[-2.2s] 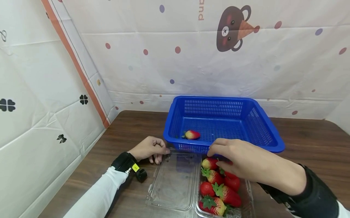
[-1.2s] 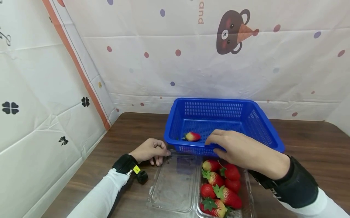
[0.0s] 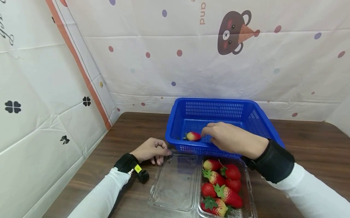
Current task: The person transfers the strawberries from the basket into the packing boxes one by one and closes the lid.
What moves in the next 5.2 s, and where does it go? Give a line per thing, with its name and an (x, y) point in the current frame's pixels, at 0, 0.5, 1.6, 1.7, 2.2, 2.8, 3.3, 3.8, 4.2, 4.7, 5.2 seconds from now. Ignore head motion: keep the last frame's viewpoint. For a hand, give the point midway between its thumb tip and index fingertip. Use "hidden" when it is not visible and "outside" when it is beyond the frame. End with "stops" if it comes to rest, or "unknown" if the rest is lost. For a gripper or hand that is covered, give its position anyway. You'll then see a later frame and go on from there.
right hand: (207, 140) (204, 140) (199, 139) (199, 139) (195, 138) (192, 138) (190, 138) (190, 138) (191, 140) stops

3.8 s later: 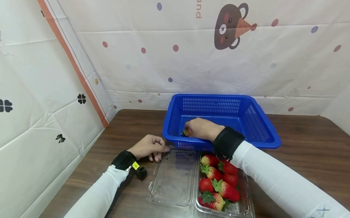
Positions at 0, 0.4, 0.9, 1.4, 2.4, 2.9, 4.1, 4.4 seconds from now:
red and yellow strawberry: (189, 133) (189, 132) (190, 133) (191, 133) (190, 131) (191, 128) (195, 126) (196, 126)
right hand: (188, 135) (189, 137) (189, 137) (189, 138) (189, 133) (190, 130) (194, 128) (195, 128)

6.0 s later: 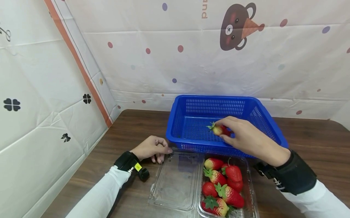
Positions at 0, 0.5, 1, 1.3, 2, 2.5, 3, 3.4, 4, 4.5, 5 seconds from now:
red and yellow strawberry: (220, 130) (221, 131) (218, 136) (218, 138) (217, 145) (217, 150) (216, 155) (216, 159) (217, 165) (217, 169) (216, 171)
right hand: (219, 133) (219, 135) (217, 138) (216, 140) (214, 148) (214, 155) (214, 160) (214, 164) (214, 170) (214, 175) (213, 177)

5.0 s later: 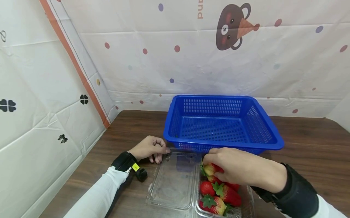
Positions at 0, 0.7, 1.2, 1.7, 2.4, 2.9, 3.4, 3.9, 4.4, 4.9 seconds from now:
right hand: (211, 175) (211, 175) (210, 175) (210, 175) (203, 165) (199, 158) (199, 149) (196, 142) (193, 139) (191, 136)

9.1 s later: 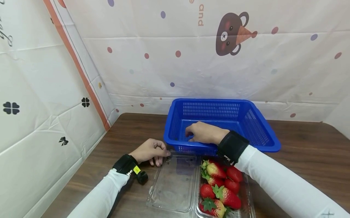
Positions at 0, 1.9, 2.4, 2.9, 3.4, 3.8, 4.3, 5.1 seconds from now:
red and yellow strawberry: hidden hidden hidden hidden (191, 143) (193, 140) (193, 136) (196, 132)
right hand: (187, 141) (185, 146) (188, 146) (189, 148) (190, 146) (191, 142) (192, 138) (194, 134)

